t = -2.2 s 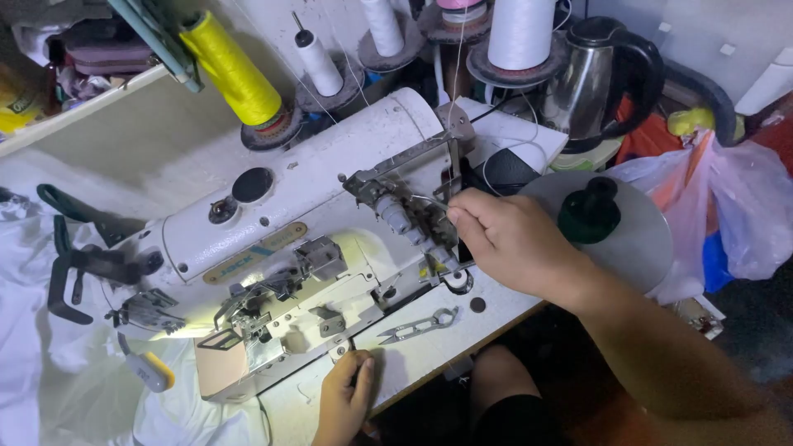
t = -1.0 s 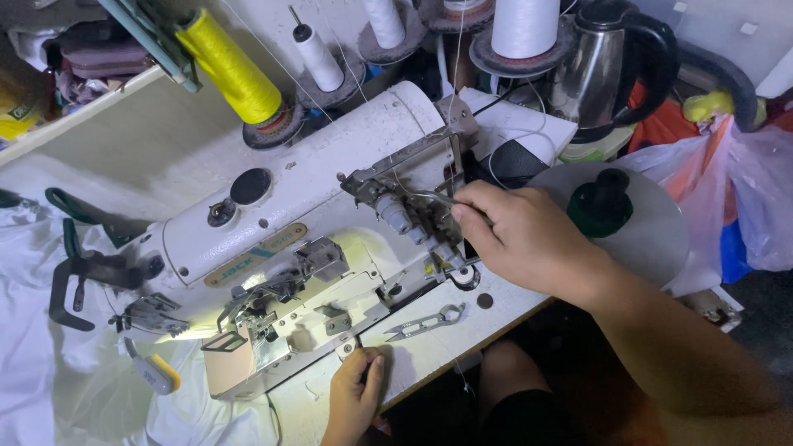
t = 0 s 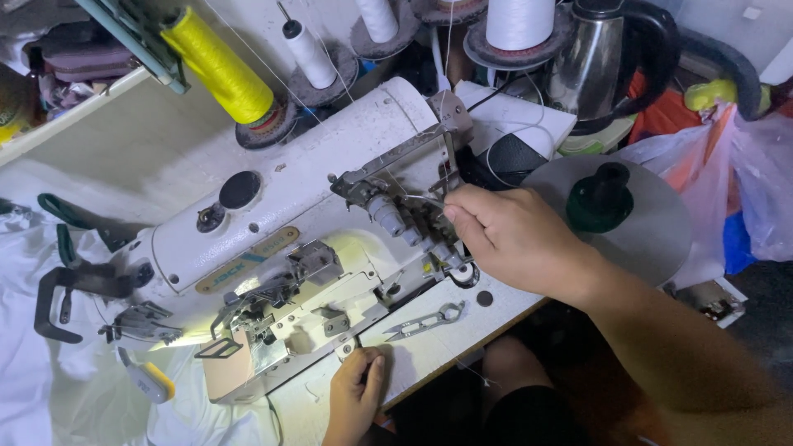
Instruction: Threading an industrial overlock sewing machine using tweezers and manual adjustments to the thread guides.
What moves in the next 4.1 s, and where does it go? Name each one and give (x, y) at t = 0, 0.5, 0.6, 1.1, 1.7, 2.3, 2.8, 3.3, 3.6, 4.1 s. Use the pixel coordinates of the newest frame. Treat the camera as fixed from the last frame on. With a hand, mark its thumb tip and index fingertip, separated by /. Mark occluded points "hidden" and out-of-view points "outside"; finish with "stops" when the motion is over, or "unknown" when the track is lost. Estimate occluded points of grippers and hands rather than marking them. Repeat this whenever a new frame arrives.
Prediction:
metal tweezers: (432, 199) (434, 201) (435, 205) (431, 205) (499, 334) (450, 213) (436, 211) (450, 216) stops
white sewing thread: (401, 190) (402, 191) (402, 192) (403, 195) (418, 234) (433, 273) (430, 275) (414, 237) (409, 236) (407, 233)
left hand: (380, 359)/(388, 357) (380, 359)/(387, 360) (380, 359)/(386, 359) (380, 359)/(387, 358) (454, 302)/(457, 281) (432, 288)/(446, 274) (429, 291)/(429, 272) (410, 239)/(391, 250) (398, 234)/(386, 262) (394, 228)/(384, 255)
right hand: (454, 213)/(456, 216) (455, 216)/(450, 209) (455, 218)/(453, 208) (451, 218)/(452, 222) (520, 344)/(516, 352) (475, 226)/(454, 225) (459, 223)/(459, 230) (473, 231)/(477, 238) (477, 224)/(484, 235) (471, 225)/(480, 237)

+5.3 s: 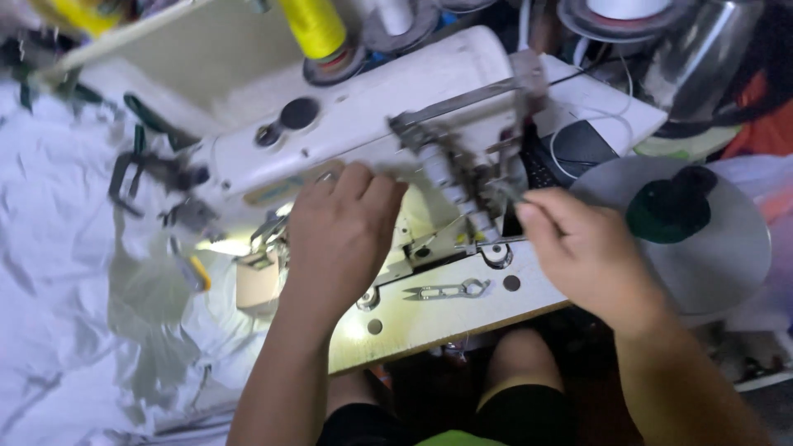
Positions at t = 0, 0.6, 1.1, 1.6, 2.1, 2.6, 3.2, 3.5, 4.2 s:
metal tweezers: (514, 198) (524, 188) (434, 67) (416, 58) (499, 312) (423, 349) (394, 344) (396, 345) (439, 250)
white sewing thread: hidden (382, 179) (383, 192) (367, 160) (342, 331) (369, 360) (388, 322) (385, 324) hidden
left hand: (404, 180)/(381, 199) (358, 175)/(367, 174) (354, 167)/(360, 171) (344, 158)/(351, 167) (358, 303)/(357, 285) (368, 299)/(380, 283) (373, 307)/(380, 289) (374, 310)/(379, 293) (367, 339)/(368, 309)
right hand: (528, 214)/(522, 203) (534, 204)/(534, 233) (401, 80)/(431, 77) (410, 74)/(449, 106) (503, 321)/(496, 307) (428, 344)/(422, 361) (411, 345)/(399, 360) (414, 346)/(415, 368) (438, 246)/(426, 232)

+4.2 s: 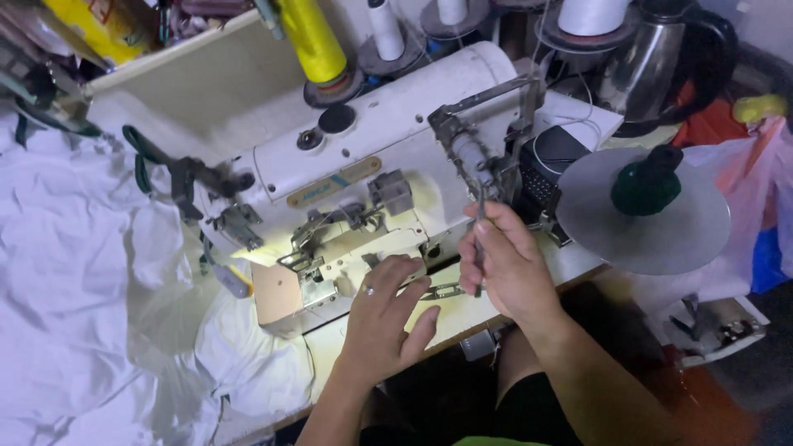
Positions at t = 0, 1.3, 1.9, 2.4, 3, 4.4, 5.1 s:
metal tweezers: (480, 229) (469, 191) (461, 195) (465, 296) (451, 252) (460, 270) (453, 263)
white sewing thread: hidden hidden hidden (409, 307) (422, 227) (443, 236) (433, 234)
left hand: (435, 310)/(429, 284) (451, 166)/(444, 161) (446, 178)/(444, 175) (345, 333)/(344, 328) (384, 311)/(392, 309) (443, 234)/(446, 231) (437, 249)/(424, 228)
right hand: (478, 225)/(465, 215) (472, 206)/(457, 199) (465, 215)/(450, 202) (472, 314)/(453, 303) (466, 278)/(448, 255) (469, 276)/(448, 276) (457, 270)/(442, 274)

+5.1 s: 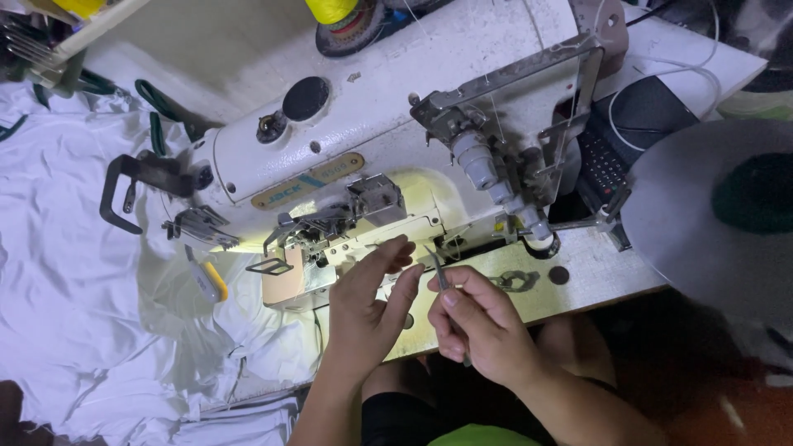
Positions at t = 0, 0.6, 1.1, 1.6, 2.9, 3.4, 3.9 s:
metal tweezers: (445, 285) (439, 241) (434, 236) (423, 233) hidden hidden outside
white sewing thread: (424, 244) (420, 198) (412, 192) (404, 197) hidden hidden hidden
left hand: (417, 275)/(405, 244) (386, 318)/(384, 311) stops
right hand: (447, 295)/(430, 295) (444, 255)/(424, 248) (436, 248)/(417, 241) (431, 251)/(411, 245) unknown

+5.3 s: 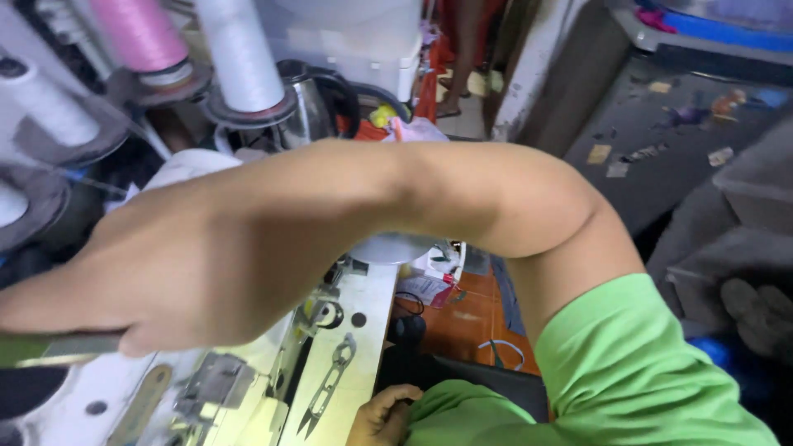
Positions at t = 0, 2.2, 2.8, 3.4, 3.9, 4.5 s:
metal tweezers: (68, 349) (187, 372) (152, 386) (161, 388) (164, 389) (167, 389)
left hand: (397, 403)/(413, 389) (412, 407)/(427, 397) (406, 421)/(425, 404) (410, 420)/(426, 402) (411, 420)/(428, 409) (416, 422)/(430, 408)
right hand: (134, 333)/(68, 345) (247, 324)/(255, 339) (167, 404)/(160, 409) (174, 402)/(184, 403) (173, 405)/(186, 406) (182, 399)/(180, 409)

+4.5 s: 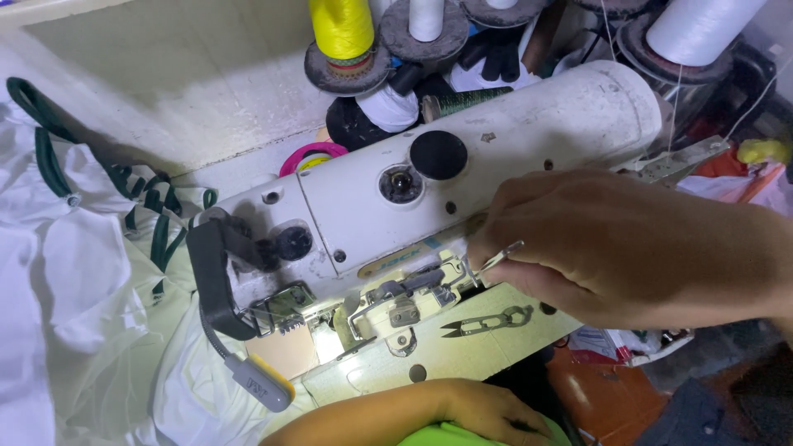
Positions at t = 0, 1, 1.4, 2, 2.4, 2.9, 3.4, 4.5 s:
metal tweezers: (496, 259) (493, 264) (501, 237) (474, 207) (464, 222) (468, 218) (466, 217) (471, 222)
left hand: (545, 445)/outside outside/(552, 441) outside outside outside outside outside outside
right hand: (502, 276)/(487, 278) (486, 286)/(454, 278) (489, 283)/(467, 277) (465, 261)/(443, 258) (464, 273)/(434, 264) stops

